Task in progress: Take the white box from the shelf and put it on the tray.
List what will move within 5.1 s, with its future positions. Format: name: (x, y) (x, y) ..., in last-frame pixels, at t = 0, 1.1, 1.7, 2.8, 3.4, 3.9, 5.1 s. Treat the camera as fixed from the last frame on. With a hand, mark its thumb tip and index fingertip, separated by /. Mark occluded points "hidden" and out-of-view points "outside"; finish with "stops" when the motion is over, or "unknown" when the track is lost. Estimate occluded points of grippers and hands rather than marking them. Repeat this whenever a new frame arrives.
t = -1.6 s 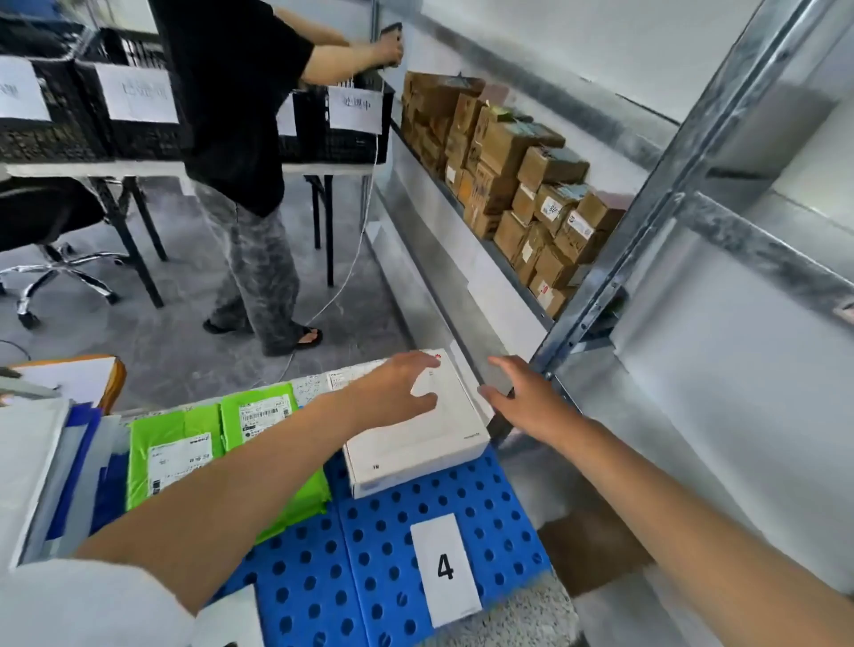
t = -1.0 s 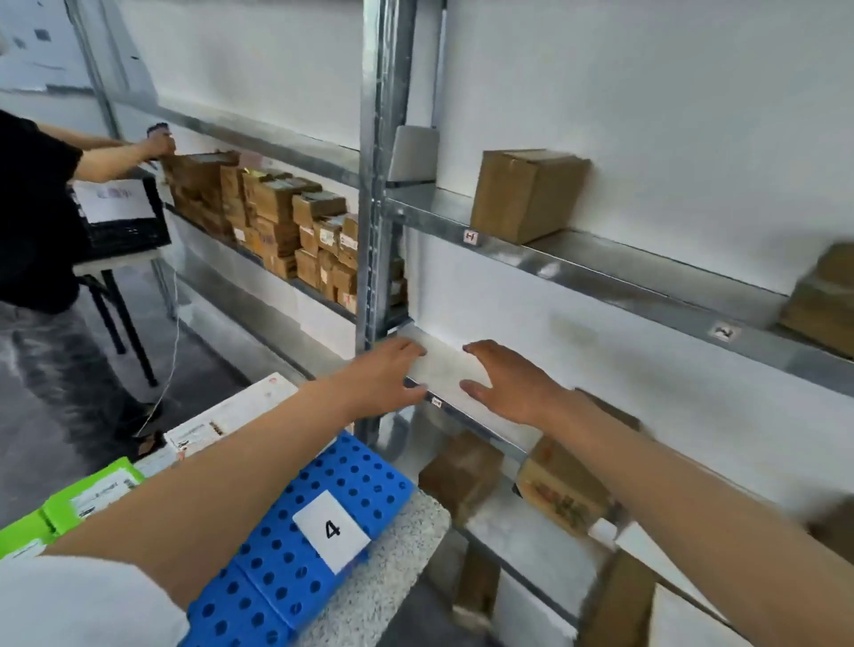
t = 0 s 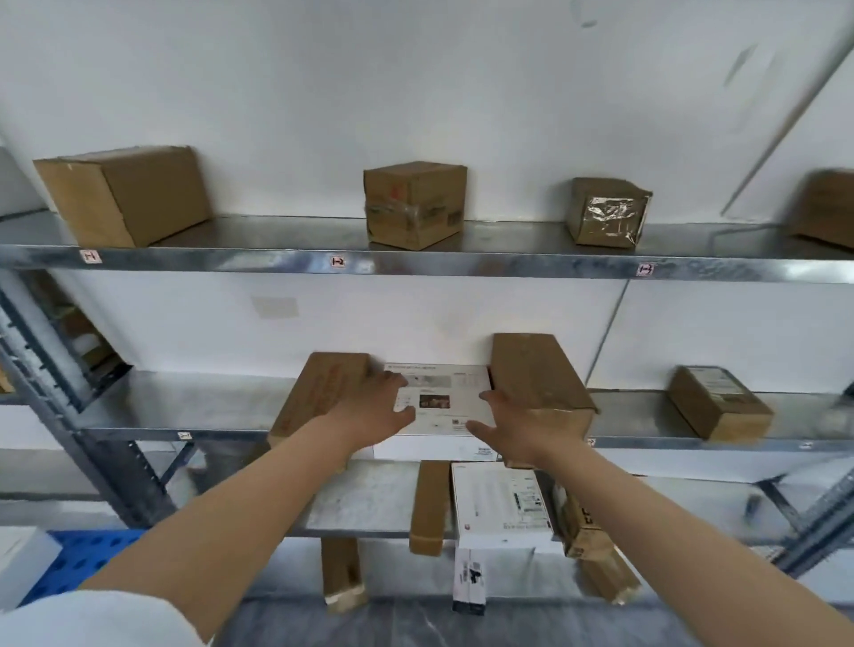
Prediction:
white router box with a dark photo printed on it: (436, 406) (438, 407) (432, 386) (310, 460) (39, 500) outside outside
left hand: (411, 406)/(404, 383) (403, 401)/(393, 384) (394, 379)/(393, 376) (216, 501)/(206, 477) outside outside outside
right hand: (469, 418)/(483, 389) (455, 400)/(491, 388) (453, 383)/(475, 374) (355, 461)/(377, 413) (64, 471)/(107, 415) outside outside

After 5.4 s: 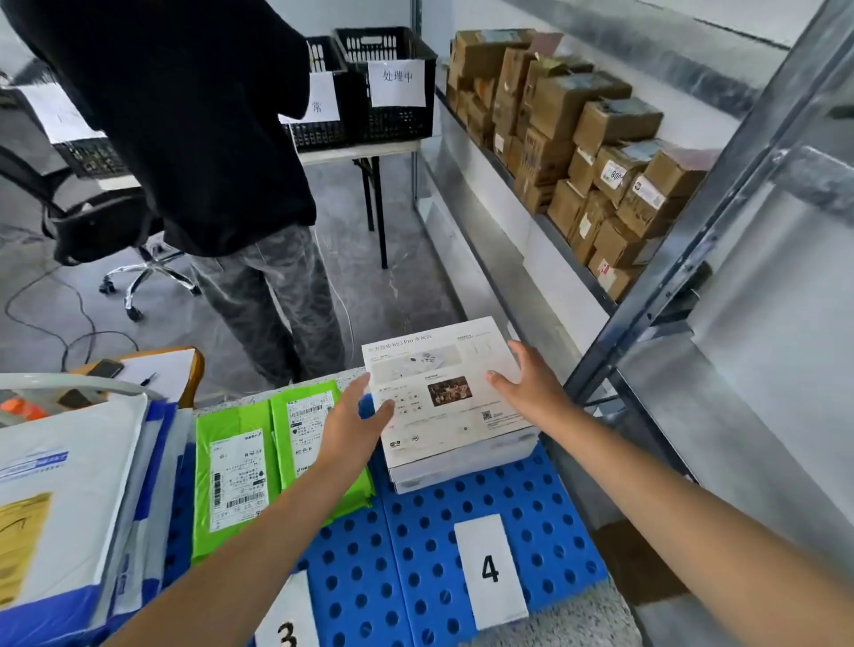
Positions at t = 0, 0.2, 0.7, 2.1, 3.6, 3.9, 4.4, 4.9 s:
white router box with a dark photo printed on it: (446, 390) (414, 437) stops
left hand: (393, 399)/(377, 375) (390, 397)/(383, 362) (521, 461)/(525, 359) unknown
right hand: (487, 374)/(504, 344) (473, 383)/(493, 346) (555, 467)/(607, 386) unknown

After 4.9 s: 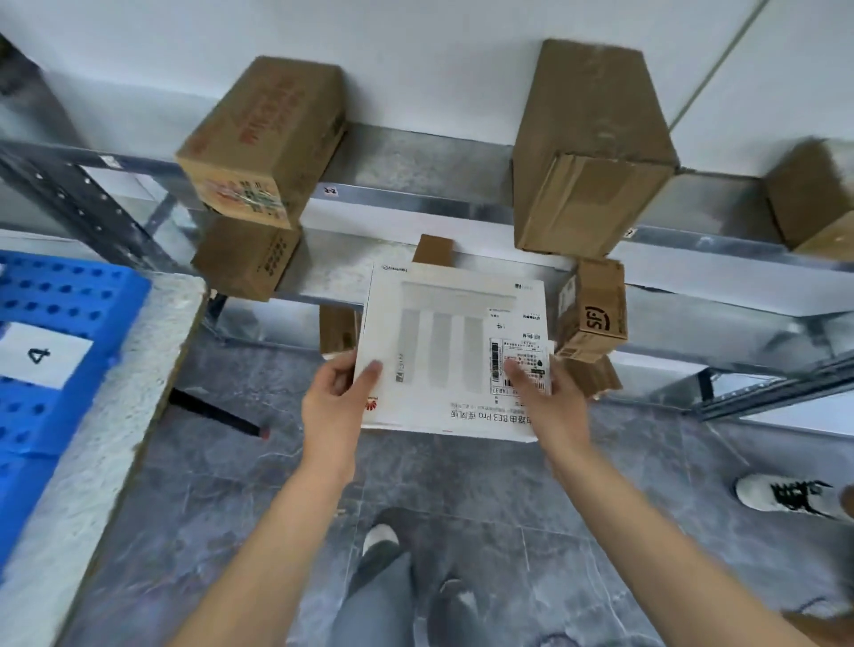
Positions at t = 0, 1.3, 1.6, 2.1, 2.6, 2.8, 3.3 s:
white router box with grey stripes and a shipping label: (454, 352) outside outside outside outside outside outside
left hand: (376, 367)/(368, 359) outside outside outside outside outside outside
right hand: (506, 362)/(518, 355) outside outside outside outside outside outside

